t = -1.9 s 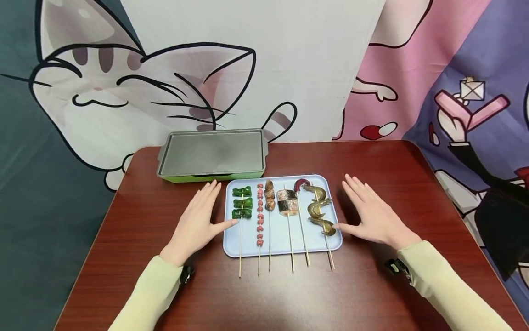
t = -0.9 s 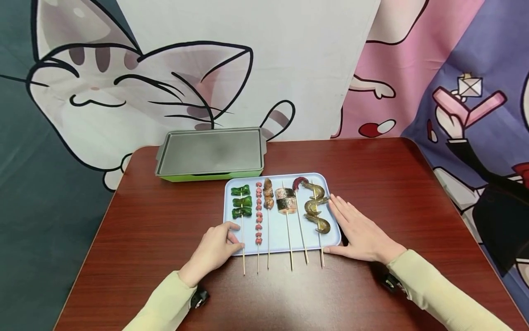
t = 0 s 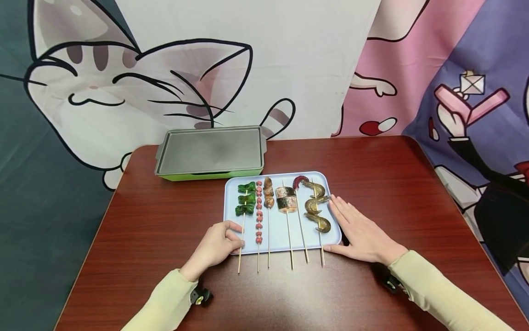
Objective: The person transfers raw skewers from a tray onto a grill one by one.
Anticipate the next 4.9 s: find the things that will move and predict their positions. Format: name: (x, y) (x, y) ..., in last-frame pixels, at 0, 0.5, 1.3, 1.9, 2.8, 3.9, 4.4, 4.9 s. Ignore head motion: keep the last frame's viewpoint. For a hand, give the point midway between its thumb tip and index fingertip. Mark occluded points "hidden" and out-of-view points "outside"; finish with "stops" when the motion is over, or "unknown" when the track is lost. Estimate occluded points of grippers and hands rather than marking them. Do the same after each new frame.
green pepper skewer: (245, 211) (245, 204) (185, 152) (174, 150) (174, 154) stops
left hand: (242, 238) (238, 235) (187, 182) (171, 174) (169, 173) (204, 189) (233, 225) (250, 248)

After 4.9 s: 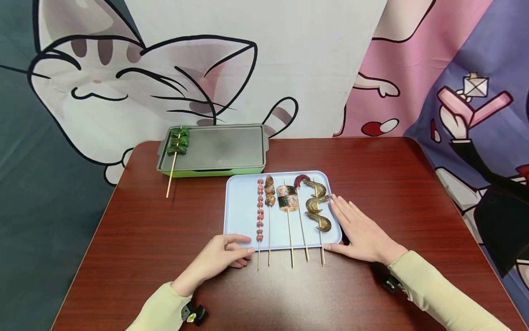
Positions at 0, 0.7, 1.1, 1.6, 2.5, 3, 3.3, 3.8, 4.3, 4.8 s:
pink diced meat skewer: (260, 218) (260, 218) (259, 216) (260, 218) (260, 213) (260, 206) (253, 196) (228, 176) (201, 154) (194, 153)
left hand: (251, 245) (260, 251) (261, 252) (259, 254) (256, 253) (254, 246) (249, 237) (227, 215) (201, 187) (190, 183)

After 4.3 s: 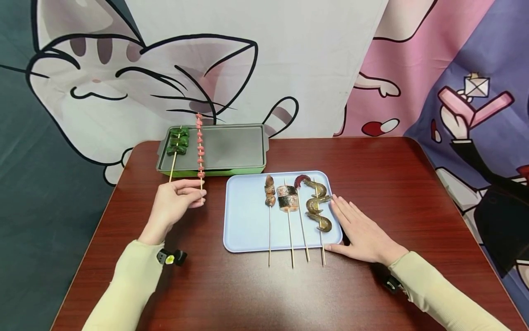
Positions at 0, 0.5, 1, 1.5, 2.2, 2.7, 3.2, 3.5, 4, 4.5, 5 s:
pink diced meat skewer: (201, 154) (194, 153) stops
left hand: (201, 188) (191, 183) (187, 182) (185, 182) (179, 171) (200, 175) (230, 195) (244, 207) (264, 227) (272, 232) (273, 234)

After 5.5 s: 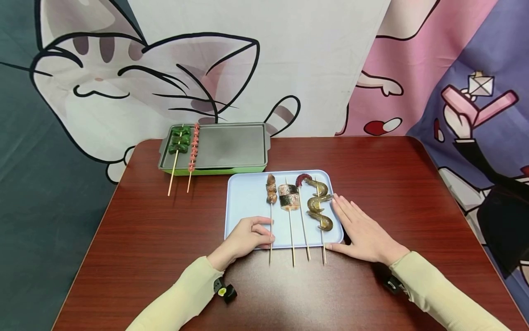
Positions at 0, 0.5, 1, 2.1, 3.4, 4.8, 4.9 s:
brown meat skewer: (272, 200) (273, 199) (274, 198) (269, 185) (212, 148) (204, 146) (205, 146)
left hand: (274, 232) (273, 232) (272, 232) (264, 224) (207, 175) (197, 169) (198, 168)

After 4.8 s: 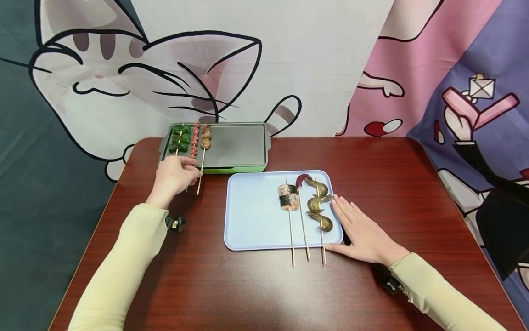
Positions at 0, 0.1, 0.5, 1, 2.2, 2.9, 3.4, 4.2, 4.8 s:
fish slice skewer: (289, 205) (289, 205) (289, 205) (289, 205) (289, 205) (289, 205) (289, 204) (287, 198) (267, 170)
left hand: (197, 168) (198, 167) (214, 169) (240, 190) (289, 232) (294, 234) (292, 235) (288, 231) (268, 208)

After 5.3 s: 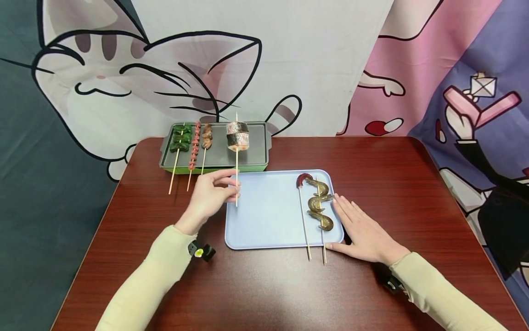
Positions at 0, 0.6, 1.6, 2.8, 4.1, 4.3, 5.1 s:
fish slice skewer: (238, 145) (223, 141) (220, 145) stops
left hand: (238, 179) (221, 167) (216, 169) (223, 160) (302, 222) (305, 224) (307, 227)

